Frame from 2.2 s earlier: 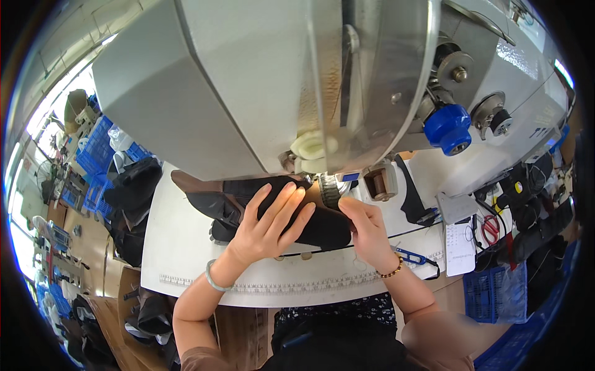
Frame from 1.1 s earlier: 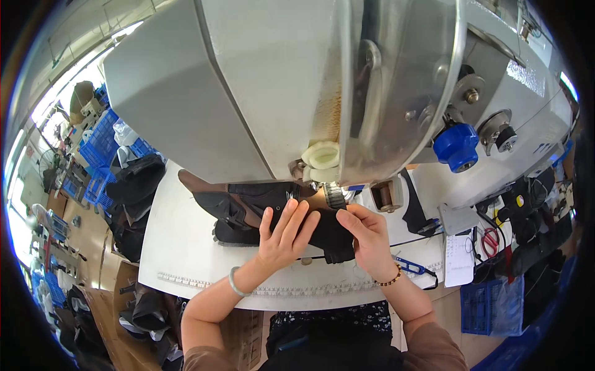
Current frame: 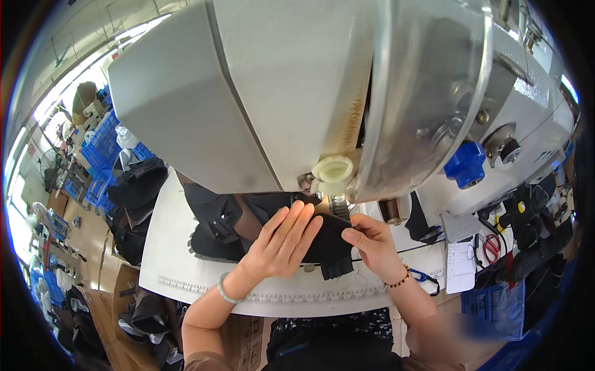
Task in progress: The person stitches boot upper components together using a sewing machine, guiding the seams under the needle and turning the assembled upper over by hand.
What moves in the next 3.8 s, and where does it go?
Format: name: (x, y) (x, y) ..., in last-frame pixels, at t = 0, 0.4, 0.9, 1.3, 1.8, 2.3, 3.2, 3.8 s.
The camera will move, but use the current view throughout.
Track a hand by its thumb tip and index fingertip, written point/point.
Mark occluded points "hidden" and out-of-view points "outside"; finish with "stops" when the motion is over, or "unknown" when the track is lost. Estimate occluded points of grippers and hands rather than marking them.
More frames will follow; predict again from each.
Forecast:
black and brown boot upper: (260, 227) (262, 224) (260, 225) (262, 223) (259, 218) (256, 220) (299, 221) (302, 217)
left hand: (303, 232)/(314, 216) (303, 233)/(321, 222) (305, 234)/(325, 226) (309, 235)/(321, 227) (306, 229)/(324, 219) (294, 224)/(318, 212) (285, 216)/(313, 206) (285, 204)/(311, 199)
right hand: (344, 234)/(335, 222) (343, 242)/(336, 226) (343, 238)/(341, 233) (342, 241)/(347, 237) (343, 237)/(343, 230) (365, 190)/(357, 181) (337, 174)/(335, 158) (356, 181)/(348, 176)

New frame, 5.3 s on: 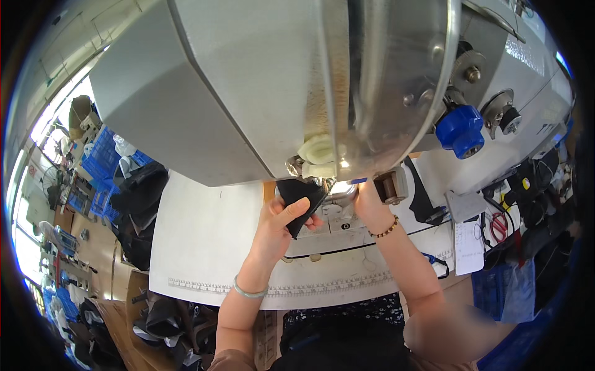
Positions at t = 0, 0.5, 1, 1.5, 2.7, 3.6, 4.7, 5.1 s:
black and brown boot upper: (297, 197) (297, 196) (298, 201) (262, 208) (231, 216) (241, 224) stops
left hand: (304, 197)/(310, 207) (300, 192)/(305, 201) (278, 175)/(299, 176) (285, 205)/(302, 194) (257, 222)/(290, 190) (274, 228)/(309, 210) (277, 222)/(309, 208) (274, 216)/(302, 198)
right hand: (350, 160)/(345, 160) (353, 157)/(349, 154) (345, 150)/(345, 138) (328, 214)/(329, 217) (325, 210)/(321, 222) (325, 210)/(320, 229) (325, 209)/(315, 216) (316, 212)/(322, 225)

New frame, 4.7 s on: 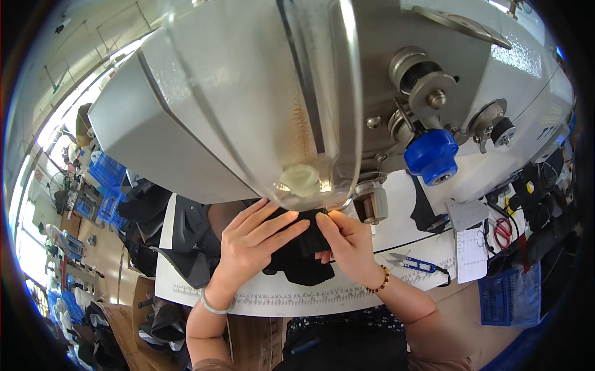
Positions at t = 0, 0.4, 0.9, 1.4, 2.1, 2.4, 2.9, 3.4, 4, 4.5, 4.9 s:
black and brown boot upper: (237, 237) (240, 238) (236, 238) (238, 252) (247, 265) (247, 263) (258, 276) (274, 289) stops
left hand: (274, 234)/(303, 221) (270, 228)/(297, 211) (270, 233)/(295, 210) (289, 245)/(302, 211) (191, 297)/(213, 288) (272, 220)/(275, 185) (292, 229)/(285, 194) (294, 239)/(267, 189) (303, 251)/(275, 184) unknown
right hand: (320, 222)/(312, 228) (310, 225)/(318, 237) (311, 220)/(312, 240) (315, 222)/(309, 230) (313, 224)/(303, 229) (308, 218)/(303, 234) (315, 222)/(312, 232) (330, 248)/(318, 242) (325, 255)/(317, 259) (324, 260)/(314, 260) (319, 263)/(323, 264)

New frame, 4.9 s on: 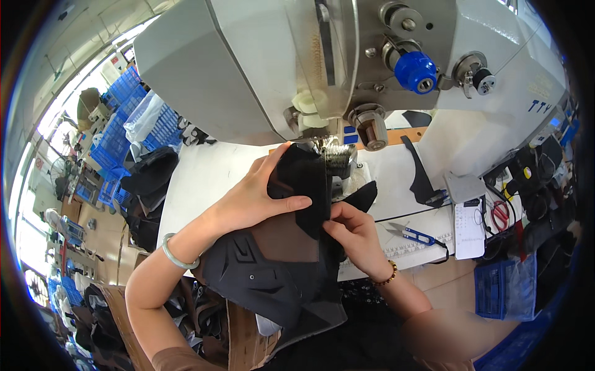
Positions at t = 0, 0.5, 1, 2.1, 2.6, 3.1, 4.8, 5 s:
black and brown boot upper: (279, 246) (286, 250) (289, 247) (290, 249) (290, 247) (284, 240) (290, 234) (298, 238)
left hand: (307, 206)/(283, 145) (311, 207)/(288, 151) (314, 195)/(284, 154) (310, 205)/(277, 151) (310, 207)/(279, 151) (307, 190)/(278, 147) (311, 169)/(288, 163) (314, 169)/(282, 157)
right hand: (322, 222)/(326, 223) (324, 220)/(334, 228) (328, 210)/(337, 219) (329, 200)/(328, 201) (323, 192)/(330, 203) (325, 179)/(329, 189) (343, 187)/(343, 184) (346, 180)/(349, 183)

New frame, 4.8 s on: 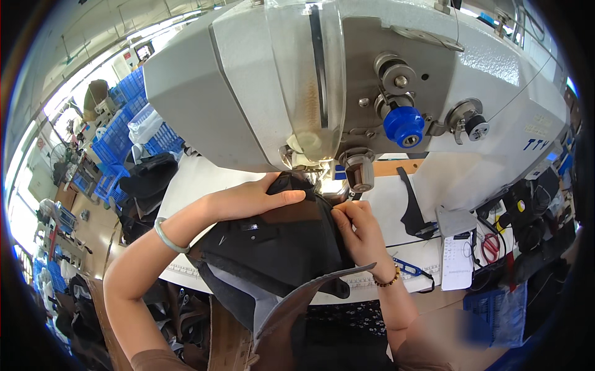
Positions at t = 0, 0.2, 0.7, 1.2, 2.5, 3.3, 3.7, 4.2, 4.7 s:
black and brown boot upper: (279, 255) (286, 260) (321, 264) (333, 254) (296, 263) (320, 273) (328, 272) (318, 268) (324, 278)
left hand: (305, 196)/(284, 186) (307, 197)/(278, 181) (321, 283)/(332, 207) (343, 291)/(366, 240) (287, 281)/(316, 245) (264, 273)/(326, 244) (267, 272)/(322, 241) (262, 265)/(316, 241) (265, 261)/(321, 237)
right hand: (334, 216)/(335, 212) (338, 209)/(340, 211) (340, 194)/(353, 200) (353, 190)/(362, 187) (369, 226)/(359, 199) (399, 284)/(403, 276) (402, 285)/(402, 279) (400, 249)/(391, 269) (338, 213)/(345, 217)

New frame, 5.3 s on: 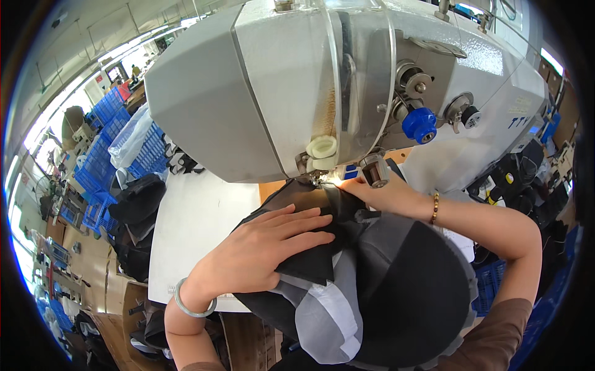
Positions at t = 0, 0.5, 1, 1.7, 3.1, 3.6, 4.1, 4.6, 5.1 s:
black and brown boot upper: (344, 274) (317, 267) (325, 280) (338, 279) (330, 270) (290, 258) (270, 264) (269, 274) (274, 270)
left hand: (271, 269)/(331, 237) (280, 267)/(327, 239) (282, 267)/(330, 240) (274, 272)/(331, 241) (284, 263)/(322, 237) (269, 259)/(280, 233) (275, 237)/(280, 218) (239, 228)/(246, 211) (273, 252)/(281, 231)
right hand: (346, 189)/(354, 198) (369, 179)/(372, 180) (390, 269)/(363, 279) (349, 221)/(361, 220) (343, 184)/(356, 181) (338, 199)/(348, 203) (336, 200)/(348, 196) (297, 277)/(294, 236) (339, 211)/(344, 215)

